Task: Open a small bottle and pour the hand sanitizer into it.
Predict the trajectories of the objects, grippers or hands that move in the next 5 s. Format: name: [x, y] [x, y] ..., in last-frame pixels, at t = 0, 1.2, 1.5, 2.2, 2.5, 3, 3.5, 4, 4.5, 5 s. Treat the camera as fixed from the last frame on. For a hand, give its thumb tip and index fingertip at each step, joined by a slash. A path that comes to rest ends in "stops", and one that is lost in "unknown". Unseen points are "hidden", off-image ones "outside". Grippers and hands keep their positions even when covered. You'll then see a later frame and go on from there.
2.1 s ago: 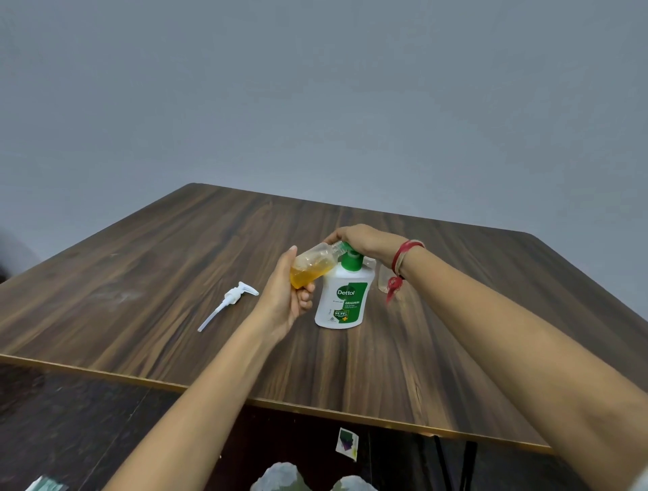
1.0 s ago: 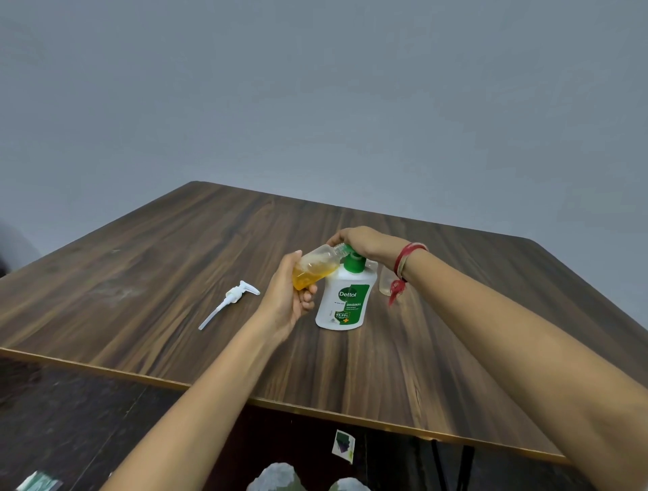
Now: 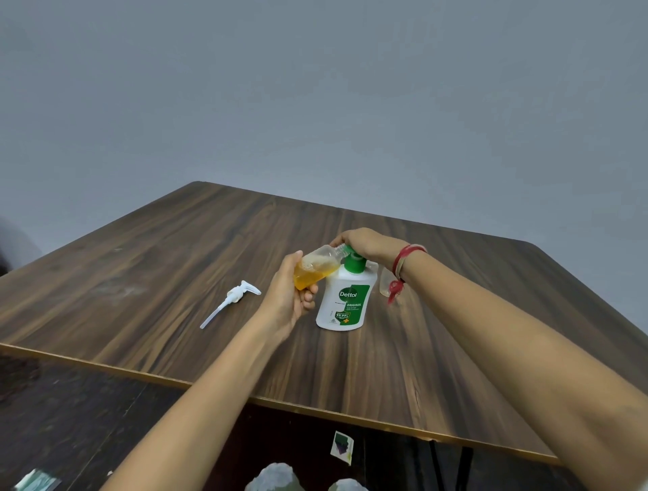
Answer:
right hand: [350, 245]/[333, 253] [355, 242]/[337, 246] [356, 246]/[336, 250] [357, 246]/[341, 243] [357, 244]/[340, 246] [356, 247]/[344, 248] stops

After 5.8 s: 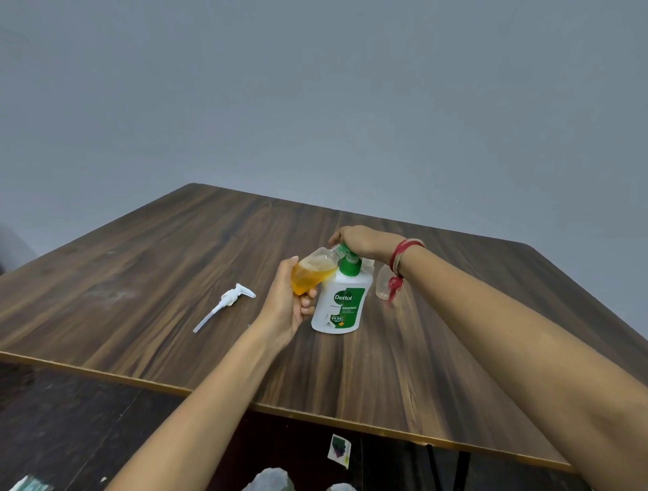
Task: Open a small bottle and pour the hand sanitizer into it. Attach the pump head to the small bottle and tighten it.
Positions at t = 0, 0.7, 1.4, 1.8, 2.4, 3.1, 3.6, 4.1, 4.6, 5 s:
small clear bottle with amber liquid: [314, 269] [311, 270] [313, 271] [313, 270] [314, 271] [314, 273] [314, 272] [306, 274] [244, 261] [175, 268]
left hand: [297, 257]/[313, 276] [296, 256]/[312, 275] [297, 256]/[314, 275] [298, 258]/[315, 276] [300, 258]/[318, 277] [299, 260]/[318, 278] [301, 259]/[318, 278] [293, 262]/[315, 280] [234, 262]/[262, 265] [170, 285]/[169, 265]
right hand: [351, 246]/[341, 252] [347, 252]/[338, 260] [349, 249]/[338, 256] [347, 247]/[337, 255] [348, 246]/[335, 254] [348, 252]/[341, 254] [348, 251]/[341, 253] [341, 228]/[341, 243] [329, 185]/[322, 175] [254, 289]/[247, 283]

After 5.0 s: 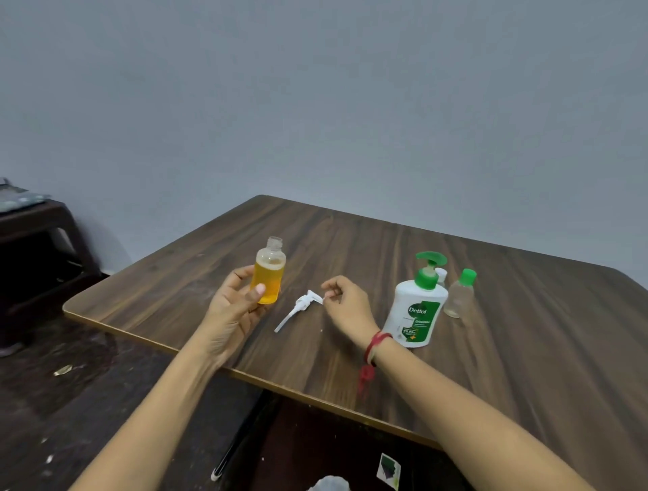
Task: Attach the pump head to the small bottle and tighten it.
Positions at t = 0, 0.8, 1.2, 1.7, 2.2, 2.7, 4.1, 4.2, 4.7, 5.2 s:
small clear bottle with amber liquid: [268, 273] [291, 292] [354, 294] [383, 292] [396, 295] [402, 296] stops
white pump head with tube: [301, 305] [327, 236] [402, 189] [415, 216] [415, 236] [415, 244] [408, 251] [413, 253] stops
left hand: [265, 288]/[263, 270] [292, 310]/[284, 287] [359, 316]/[345, 287] [391, 315]/[372, 285] [406, 319]/[387, 289] [413, 318]/[391, 290] [411, 320]/[387, 293] stops
right hand: [329, 297]/[321, 291] [318, 224]/[346, 203] [399, 178]/[448, 147] [407, 211]/[448, 181] [410, 232]/[441, 200] [404, 251]/[432, 217] [408, 269]/[406, 243] [402, 272]/[409, 241] [399, 279]/[411, 240] [401, 273]/[404, 244]

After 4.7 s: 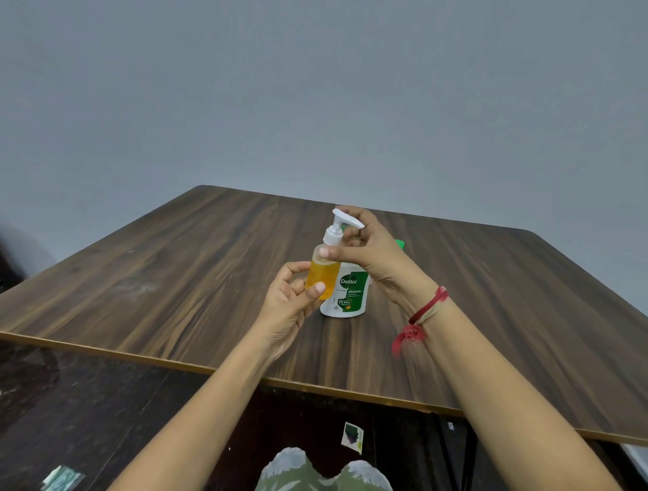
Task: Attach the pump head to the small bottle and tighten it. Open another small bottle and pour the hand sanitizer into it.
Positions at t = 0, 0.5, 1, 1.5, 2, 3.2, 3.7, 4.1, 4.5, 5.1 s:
small clear bottle with amber liquid: [323, 270] [322, 270] [320, 269] [317, 269] [313, 271] [309, 275] [276, 277] [256, 281] [256, 283] [264, 279]
white pump head with tube: [336, 230] [332, 227] [328, 224] [324, 226] [320, 228] [317, 230] [274, 244] [258, 252] [255, 254] [258, 249]
left hand: [330, 288]/[317, 269] [328, 288]/[316, 268] [328, 287]/[315, 267] [323, 287]/[312, 268] [319, 289]/[309, 268] [315, 290]/[303, 273] [284, 283]/[277, 259] [262, 286]/[256, 265] [260, 288]/[257, 271] [287, 280]/[285, 257]
right hand: [320, 251]/[331, 214] [320, 245]/[324, 218] [313, 236]/[325, 226] [331, 239]/[320, 223] [319, 242]/[310, 219] [309, 241]/[307, 240] [291, 265]/[299, 237] [359, 268]/[360, 254] [352, 305]/[372, 273] [400, 257]/[394, 243]

